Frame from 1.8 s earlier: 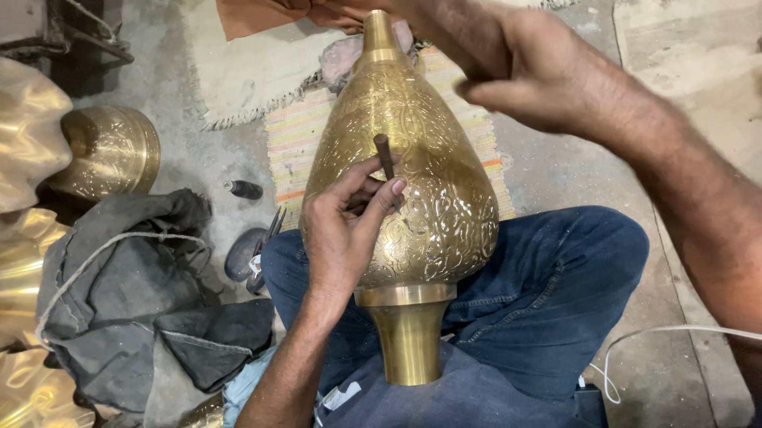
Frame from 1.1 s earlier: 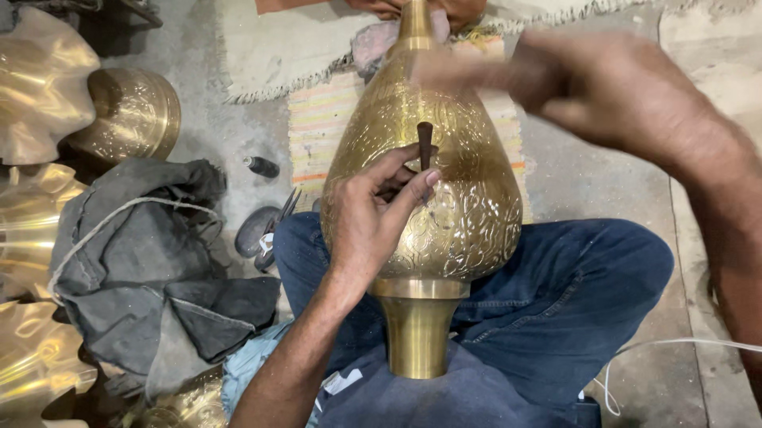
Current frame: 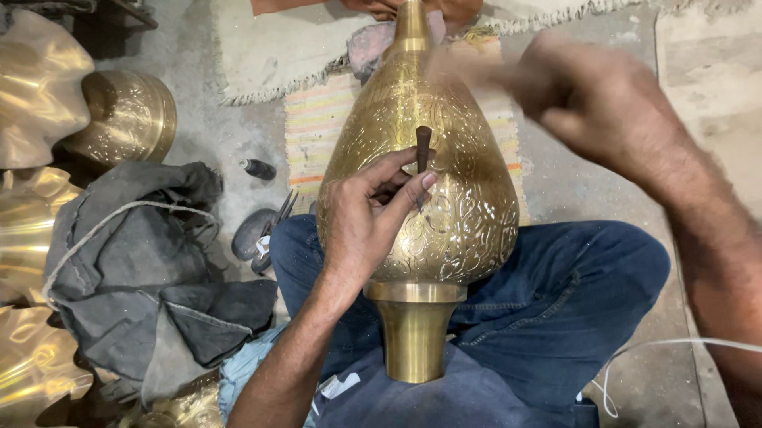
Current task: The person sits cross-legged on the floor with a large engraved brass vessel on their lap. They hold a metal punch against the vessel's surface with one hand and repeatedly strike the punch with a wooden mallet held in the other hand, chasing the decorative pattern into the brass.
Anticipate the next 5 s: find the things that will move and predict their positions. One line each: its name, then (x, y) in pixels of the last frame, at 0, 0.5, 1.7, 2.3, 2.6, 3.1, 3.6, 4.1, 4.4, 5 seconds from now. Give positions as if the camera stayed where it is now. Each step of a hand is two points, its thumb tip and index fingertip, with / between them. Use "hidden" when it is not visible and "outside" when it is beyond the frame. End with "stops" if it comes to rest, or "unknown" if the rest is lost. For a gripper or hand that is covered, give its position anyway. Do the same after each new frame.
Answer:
dark metal punch: (423, 157) (425, 158) (418, 165) (460, 176) stops
wooden mallet stick: (512, 80) (509, 97) (508, 104) (504, 183) (514, 176) (554, 148) (543, 159) (539, 161) (565, 133) (532, 163)
left hand: (427, 182)/(419, 153) (430, 184)/(421, 156) (418, 189)/(414, 159) (458, 206)/(462, 179) (448, 202)/(451, 174) (456, 205)/(457, 176) (454, 204)/(454, 173) stops
right hand: (523, 111)/(532, 87) (524, 126)/(536, 100) (507, 143)/(522, 110) (516, 207)/(529, 182) (519, 209)/(533, 180) (545, 179)/(562, 136) (554, 182)/(569, 155) (557, 184)/(567, 155) (544, 173)/(560, 152) (549, 189)/(555, 159)

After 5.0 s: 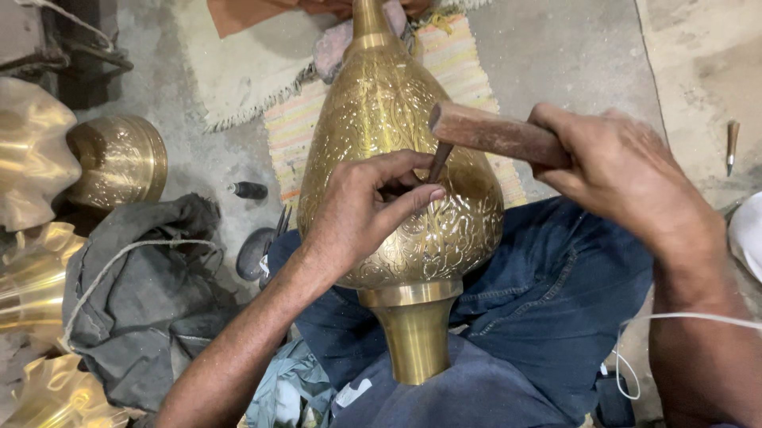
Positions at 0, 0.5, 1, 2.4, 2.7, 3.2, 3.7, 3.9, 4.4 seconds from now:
wooden mallet stick: (517, 139) (512, 134) (515, 128) (551, 109) (599, 89) (592, 94) (546, 131) (565, 115) (541, 132)
right hand: (538, 164)/(540, 131) (533, 154)/(530, 121) (546, 144)/(549, 103) (535, 145)/(544, 132) (544, 128)/(556, 114) (538, 135)/(545, 129) (543, 158)/(560, 142) (540, 147)/(561, 126) (537, 154)/(554, 137)

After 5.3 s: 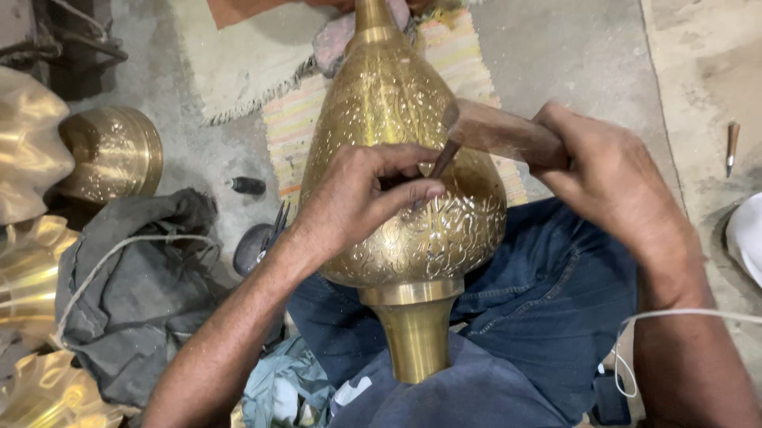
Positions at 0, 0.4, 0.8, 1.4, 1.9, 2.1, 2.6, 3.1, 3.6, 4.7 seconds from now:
wooden mallet stick: (522, 139) (580, 87) (536, 125) (574, 85) (514, 134) (573, 87) (561, 89) (558, 99) (551, 112) (530, 123)
right hand: (537, 152)/(546, 137) (531, 154)/(545, 139) (531, 150)/(547, 139) (533, 148)/(544, 133) (530, 149)/(540, 134) (532, 148)/(533, 131) (526, 159)/(528, 128) (529, 155)/(536, 142) (528, 161)/(536, 134) (534, 149)/(545, 133)

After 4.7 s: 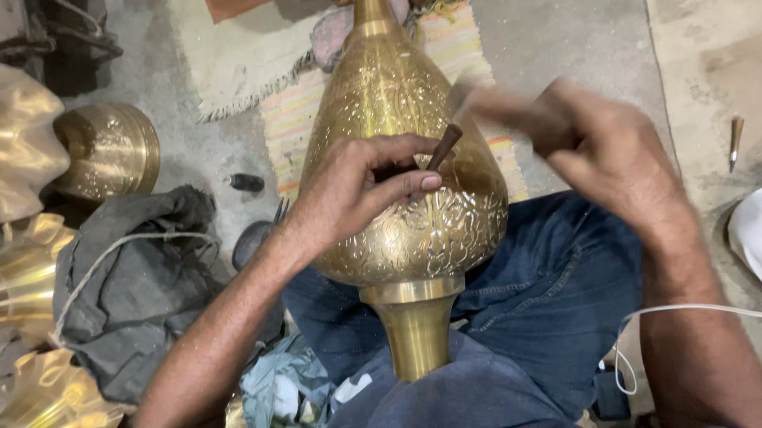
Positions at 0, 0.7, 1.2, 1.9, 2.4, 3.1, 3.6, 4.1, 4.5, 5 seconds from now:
dark metal punch: (438, 155) (437, 157) (440, 160) (437, 160) (411, 137) (403, 137) stops
wooden mallet stick: (531, 118) (522, 127) (532, 118) (613, 76) (505, 143) (487, 12) (489, 65) (478, 59) (475, 76) (480, 63)
left hand: (429, 185)/(433, 151) (435, 188)/(436, 155) (431, 189)/(438, 157) (430, 192)/(433, 162) (411, 168)/(409, 141) (416, 164)/(408, 139) (419, 164)/(409, 142) (417, 163)/(401, 142) stops
right hand: (536, 144)/(546, 128) (543, 146)/(548, 122) (536, 150)/(546, 128) (552, 123)/(554, 118) (527, 177)/(536, 150) (515, 32)/outside (515, 71)/(515, 42) (513, 75)/(507, 36) (513, 86)/(500, 39) (510, 73)/(513, 36)

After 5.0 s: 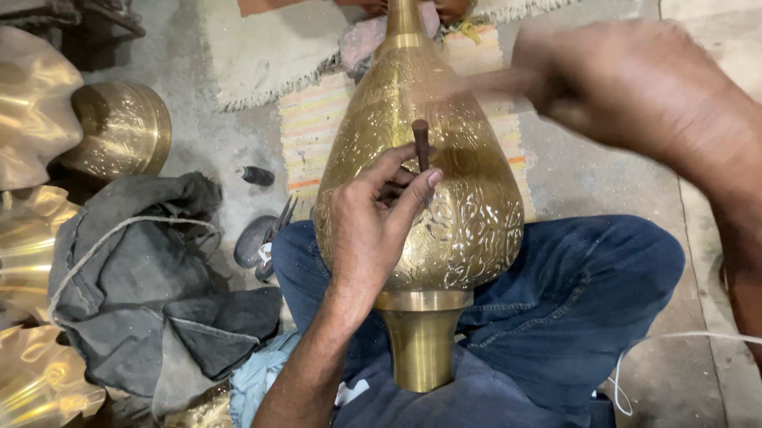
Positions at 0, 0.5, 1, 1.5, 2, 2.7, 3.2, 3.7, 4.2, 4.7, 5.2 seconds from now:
dark metal punch: (423, 151) (422, 153) (424, 154) (426, 154) (427, 156) (429, 156) (329, 180) (429, 167) (383, 186) (419, 171) (428, 175)
wooden mallet stick: (506, 86) (498, 96) (499, 80) (521, 48) (516, 53) (509, 76) (549, 154) (544, 148) (522, 162) (516, 143) (483, 58)
left hand: (432, 177)/(420, 150) (435, 178)/(422, 153) (434, 181)/(423, 154) (438, 182)/(426, 152) (436, 182)/(424, 151) (437, 184)/(425, 149) (353, 191)/(342, 170) (439, 194)/(433, 162) (399, 203)/(389, 175) (435, 195)/(421, 167) (440, 196)/(429, 173)
right hand: (534, 98)/(541, 63) (538, 106)/(544, 71) (531, 111)/(538, 78) (537, 116)/(544, 94) (530, 123)/(526, 89) (536, 127)/(539, 89) (565, 157)/(569, 130) (567, 172)/(574, 148) (542, 187)/(552, 160) (538, 155)/(536, 133) (520, 76)/(517, 38)

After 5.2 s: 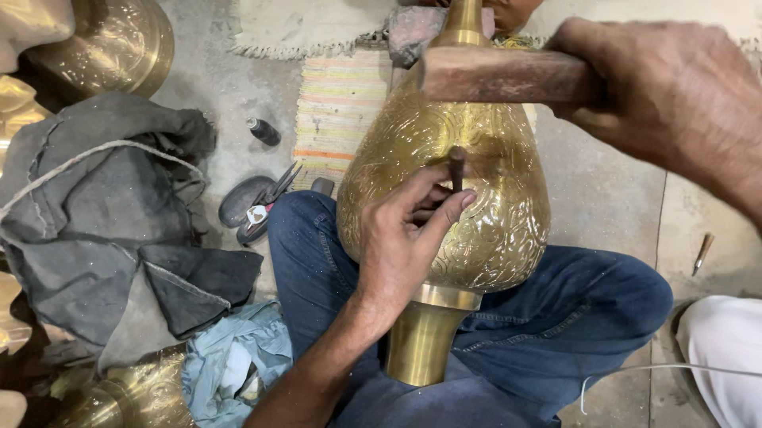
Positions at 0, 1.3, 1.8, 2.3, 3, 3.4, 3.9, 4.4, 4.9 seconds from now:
wooden mallet stick: (533, 76) (539, 81) (568, 49) (581, 57) (560, 47) (525, 122) (519, 124) (522, 116) (517, 117)
right hand: (564, 104)/(571, 67) (544, 126)/(553, 97) (564, 128)/(584, 108) (565, 126)/(572, 96) (557, 112)/(566, 66) (567, 131)/(569, 99) (552, 138)/(552, 105) (560, 130)/(568, 91) (561, 130)/(560, 89)

